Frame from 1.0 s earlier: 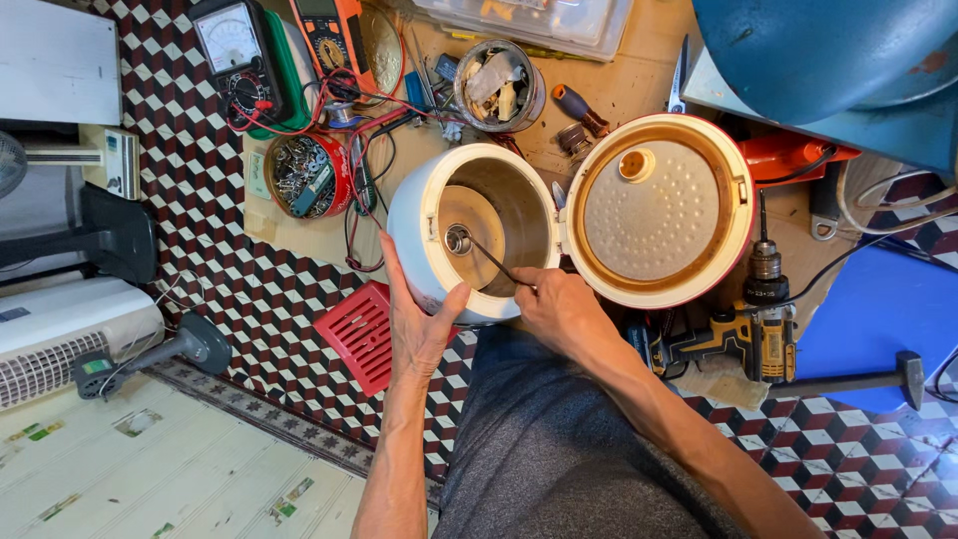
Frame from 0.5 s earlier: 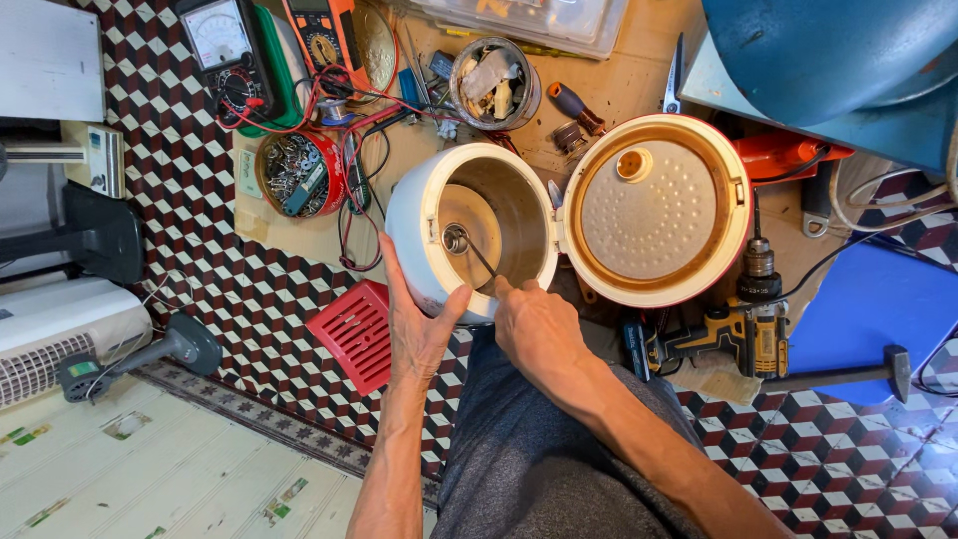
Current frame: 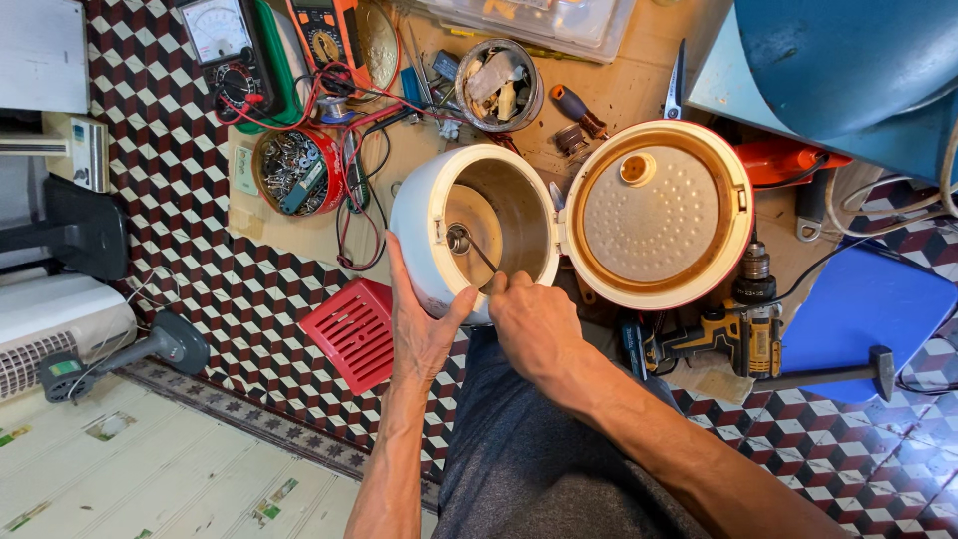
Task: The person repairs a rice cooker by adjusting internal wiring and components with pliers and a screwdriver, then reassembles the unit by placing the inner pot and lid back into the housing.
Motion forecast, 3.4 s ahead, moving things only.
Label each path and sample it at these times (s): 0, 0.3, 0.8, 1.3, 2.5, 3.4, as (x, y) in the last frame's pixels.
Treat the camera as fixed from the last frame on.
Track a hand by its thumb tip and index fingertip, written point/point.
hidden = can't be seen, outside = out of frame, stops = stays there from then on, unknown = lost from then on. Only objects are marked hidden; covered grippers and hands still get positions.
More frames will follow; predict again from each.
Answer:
long-shaft screwdriver: (495, 269) (491, 274) (496, 273) (503, 283) (502, 272) (476, 279)
right hand: (510, 309)/(511, 286) (502, 308)/(504, 285) (512, 312)/(511, 278) (515, 295)/(510, 280) (513, 282)/(505, 269) (477, 287)/(483, 300)

